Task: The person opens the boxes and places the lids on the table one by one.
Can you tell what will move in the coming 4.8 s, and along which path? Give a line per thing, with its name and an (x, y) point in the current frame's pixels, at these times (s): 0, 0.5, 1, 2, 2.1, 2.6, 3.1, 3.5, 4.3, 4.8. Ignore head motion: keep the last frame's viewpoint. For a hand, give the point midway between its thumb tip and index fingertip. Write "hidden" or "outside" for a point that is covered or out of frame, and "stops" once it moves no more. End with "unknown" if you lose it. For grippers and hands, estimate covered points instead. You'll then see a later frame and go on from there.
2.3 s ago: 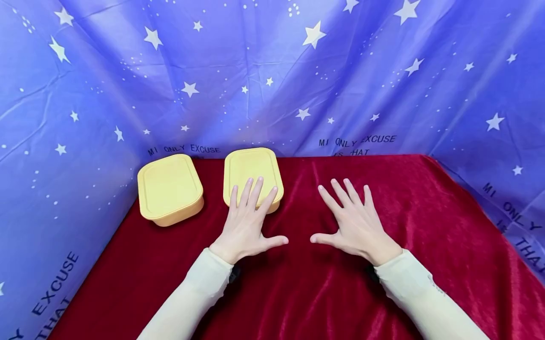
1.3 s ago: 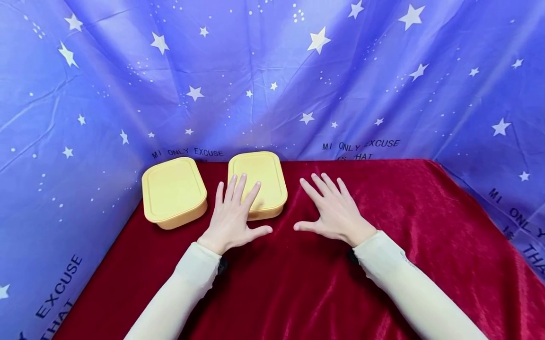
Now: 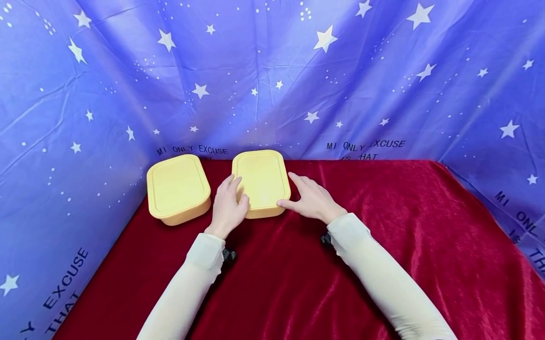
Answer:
left hand: (249, 187) (239, 187) (238, 187) (240, 188) (240, 188) (241, 188) (242, 190) stops

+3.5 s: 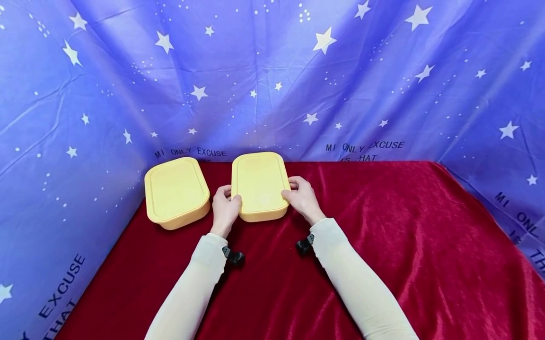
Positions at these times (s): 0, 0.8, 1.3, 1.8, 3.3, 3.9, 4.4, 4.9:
yellow lidded plastic box: (261, 186) (263, 186) (264, 186) (265, 186) (269, 187) (271, 188) stops
left hand: (242, 192) (244, 192) (245, 193) (246, 193) (251, 194) (254, 193) (256, 194) (258, 194)
right hand: (292, 186) (295, 187) (297, 187) (298, 187) (302, 186) (304, 187) (307, 187) (309, 187)

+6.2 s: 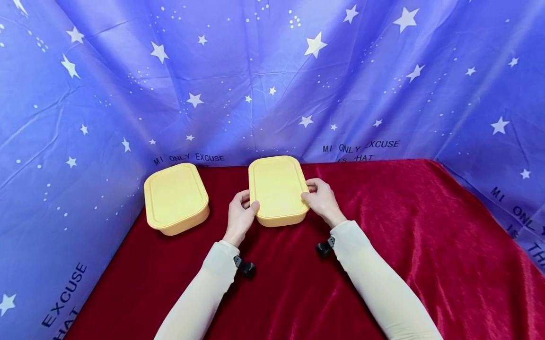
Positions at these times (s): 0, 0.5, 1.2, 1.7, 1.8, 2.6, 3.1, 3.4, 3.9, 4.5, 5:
yellow lidded plastic box: (278, 191) (281, 191) (284, 191) (287, 190) (288, 190) (291, 190) (293, 190) (295, 190) (296, 190) (299, 190) (302, 190)
left hand: (261, 198) (264, 197) (268, 196) (270, 196) (271, 196) (274, 196) (277, 196) (278, 196) (280, 196) (282, 196) (285, 196)
right hand: (312, 189) (314, 189) (318, 190) (320, 190) (321, 190) (326, 190) (327, 190) (329, 190) (331, 190) (334, 190) (336, 190)

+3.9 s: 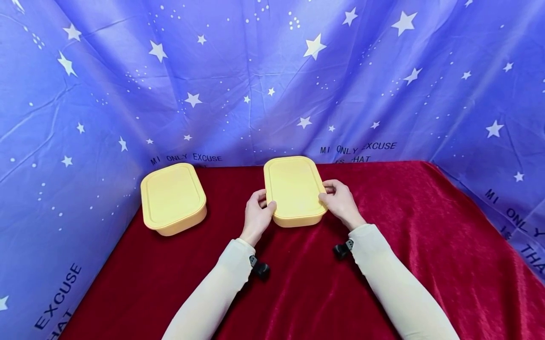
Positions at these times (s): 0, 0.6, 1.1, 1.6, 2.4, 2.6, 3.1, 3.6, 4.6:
yellow lidded plastic box: (295, 191) (298, 191) (300, 191) (303, 190) (305, 191) (306, 191) (308, 191) (310, 190) (315, 190)
left hand: (278, 196) (280, 196) (283, 196) (285, 196) (288, 196) (289, 196) (291, 196) (294, 195) (298, 194)
right hand: (329, 191) (332, 191) (334, 191) (337, 191) (340, 191) (341, 191) (343, 191) (346, 191) (351, 191)

